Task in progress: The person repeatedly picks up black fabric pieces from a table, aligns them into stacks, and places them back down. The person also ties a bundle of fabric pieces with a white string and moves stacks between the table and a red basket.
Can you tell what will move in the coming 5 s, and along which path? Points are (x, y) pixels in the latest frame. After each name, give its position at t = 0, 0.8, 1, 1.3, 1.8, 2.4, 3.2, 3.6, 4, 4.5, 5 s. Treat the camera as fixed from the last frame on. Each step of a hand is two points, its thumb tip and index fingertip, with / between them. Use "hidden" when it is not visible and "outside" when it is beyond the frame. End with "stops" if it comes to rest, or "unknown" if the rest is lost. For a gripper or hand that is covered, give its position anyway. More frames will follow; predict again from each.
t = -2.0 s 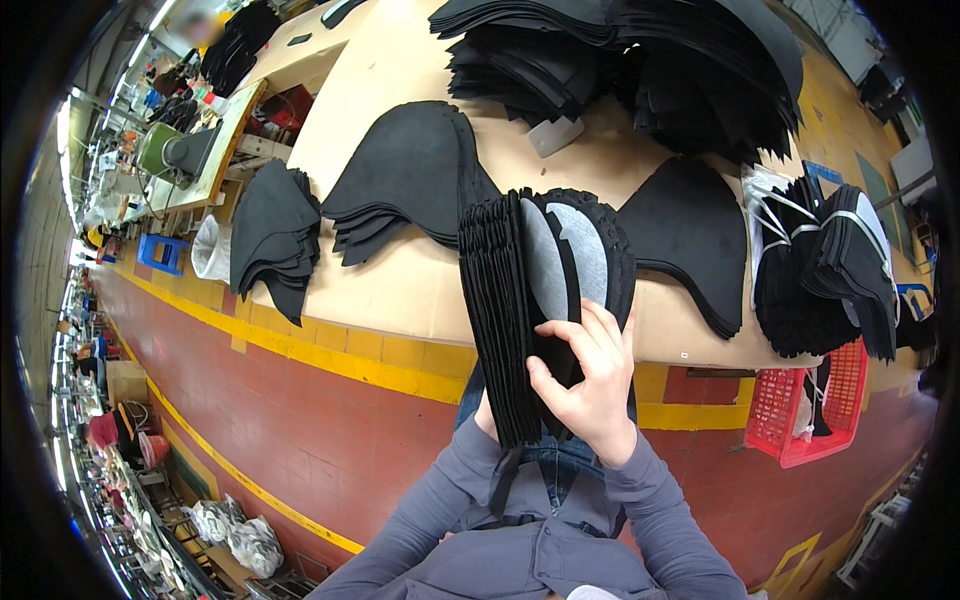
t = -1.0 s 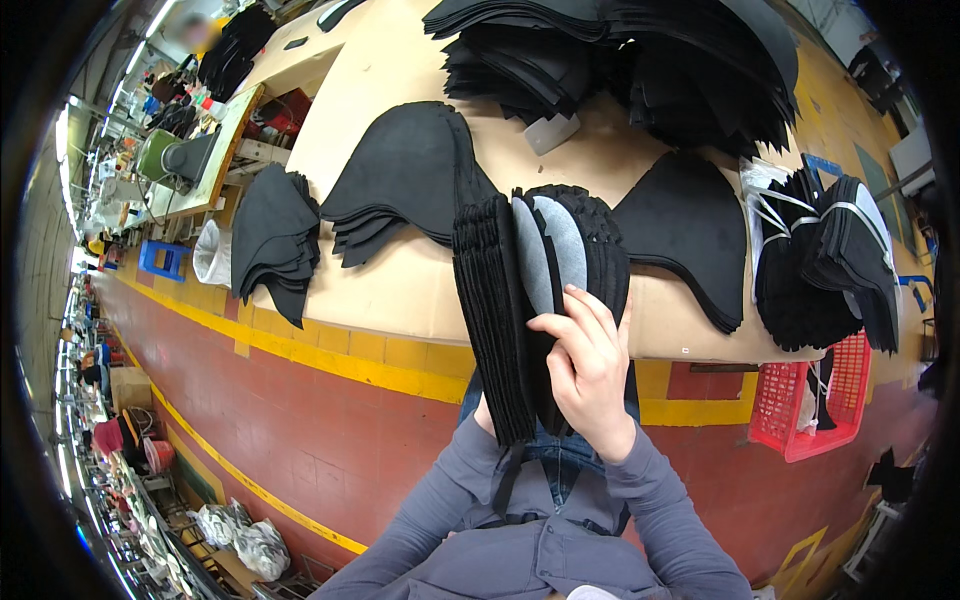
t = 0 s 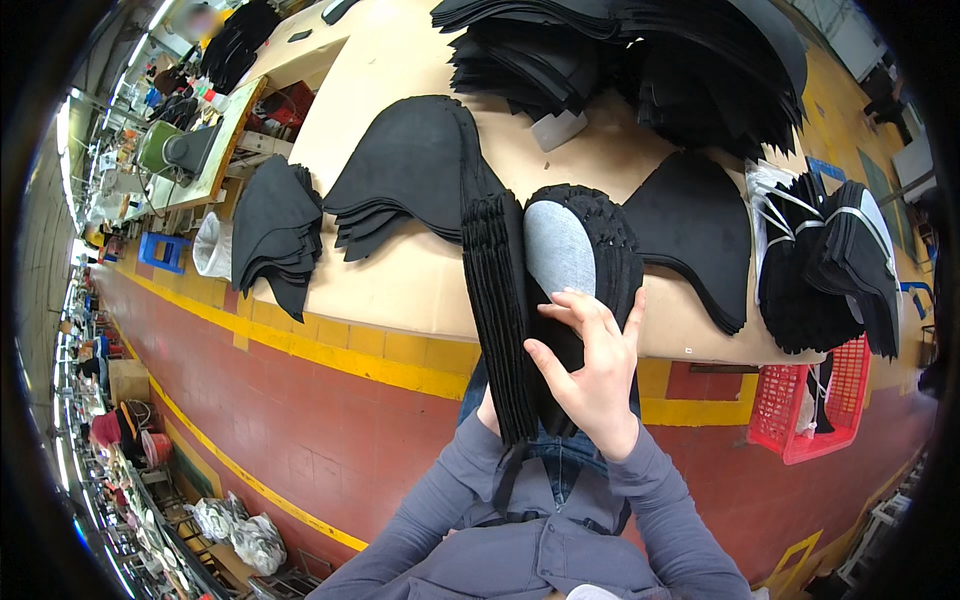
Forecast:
right hand: (532, 342)/(555, 300) (551, 343)/(547, 327) (533, 344)/(545, 314) (517, 354)/(547, 311) (523, 344)/(547, 313) (523, 326)/(539, 309) (563, 313)/(574, 311) (544, 319)/(555, 297) (528, 326)/(538, 303) (525, 331)/(531, 309) (522, 335)/(533, 314)

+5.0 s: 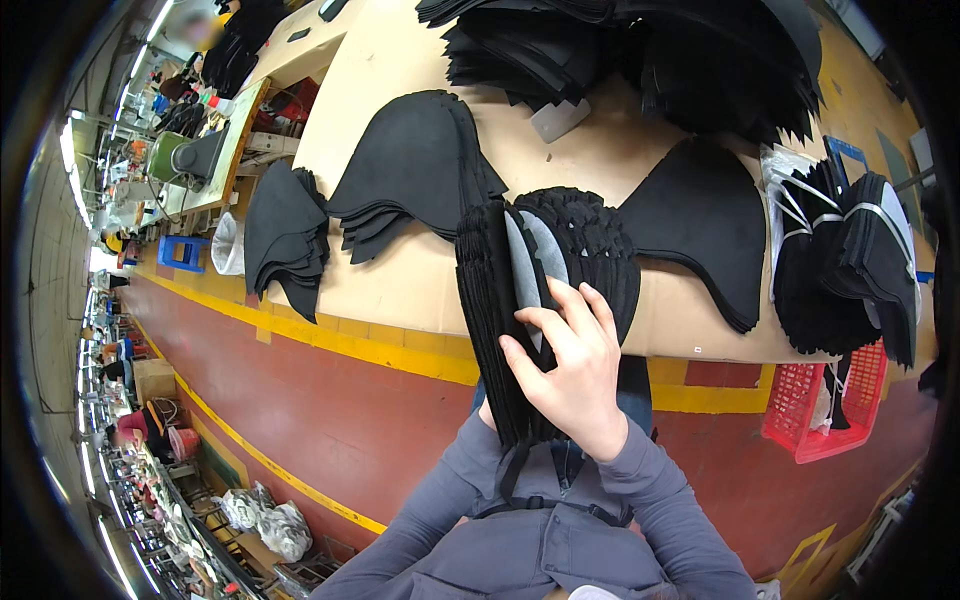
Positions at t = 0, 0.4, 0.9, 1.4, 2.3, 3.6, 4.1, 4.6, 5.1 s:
stack of black fabric pieces with grey patches: (545, 292) (541, 288) (543, 292) (545, 287) (554, 285) (568, 285) (572, 268) (603, 293) (603, 290)
plain black fabric piece: hidden hidden hidden hidden hidden (504, 307) (476, 285) (451, 281) (277, 241)
right hand: (520, 339)/(530, 319) (552, 332)/(537, 303) (524, 342)/(526, 321) (539, 338)/(528, 309) (535, 338)/(530, 309) (542, 349)/(568, 299) (555, 345)/(609, 318) (611, 339)/(685, 301) (620, 334)/(682, 306)

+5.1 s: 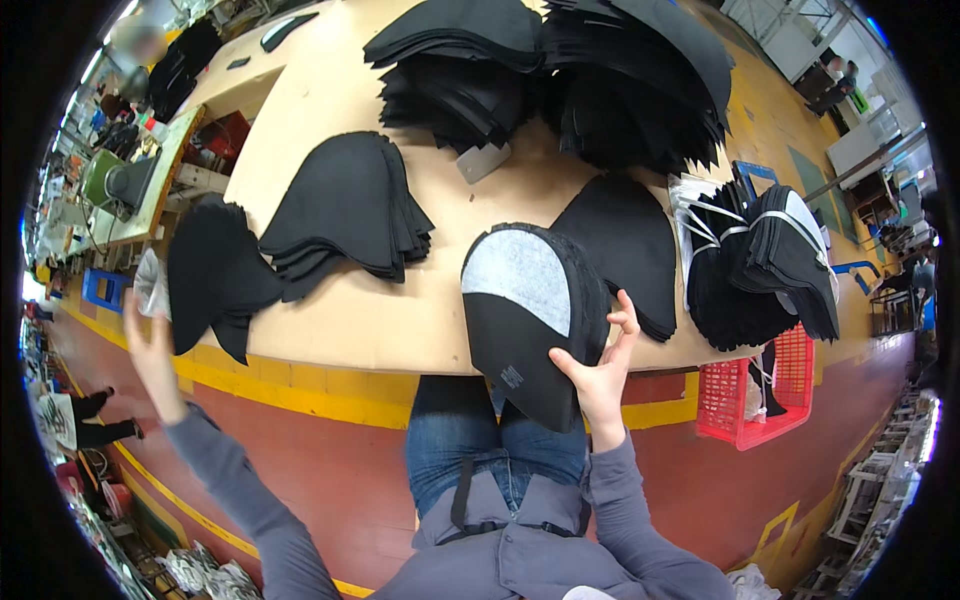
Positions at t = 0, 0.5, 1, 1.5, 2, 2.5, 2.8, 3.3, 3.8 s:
stack of black fabric pieces with grey patches: (533, 315) (481, 346) (539, 299) (606, 248) (590, 272) (509, 358) (503, 298) (472, 314) (463, 319)
plain black fabric piece: (213, 273) (231, 260) (231, 260) (231, 260) (231, 260) (231, 260) (231, 260) hidden hidden
white string: hidden hidden hidden hidden hidden (804, 380) (804, 380) (788, 369) (773, 375)
left hand: (165, 306)/(151, 285) (448, 324)/(465, 305) (505, 333)/(491, 263) (580, 227)/(555, 220) (548, 305)/(515, 227) (462, 323)/(447, 290) (425, 334)/(418, 290) (429, 320)/(416, 311) (322, 270)/(316, 247)
right hand: (552, 353)/(607, 322) (546, 425)/(544, 434) (572, 351)/(613, 310) (646, 281)/(674, 274) (615, 333)/(652, 274) (573, 342)/(597, 300) (572, 355)/(597, 305) (768, 366)/(762, 363) (757, 357)/(758, 356)

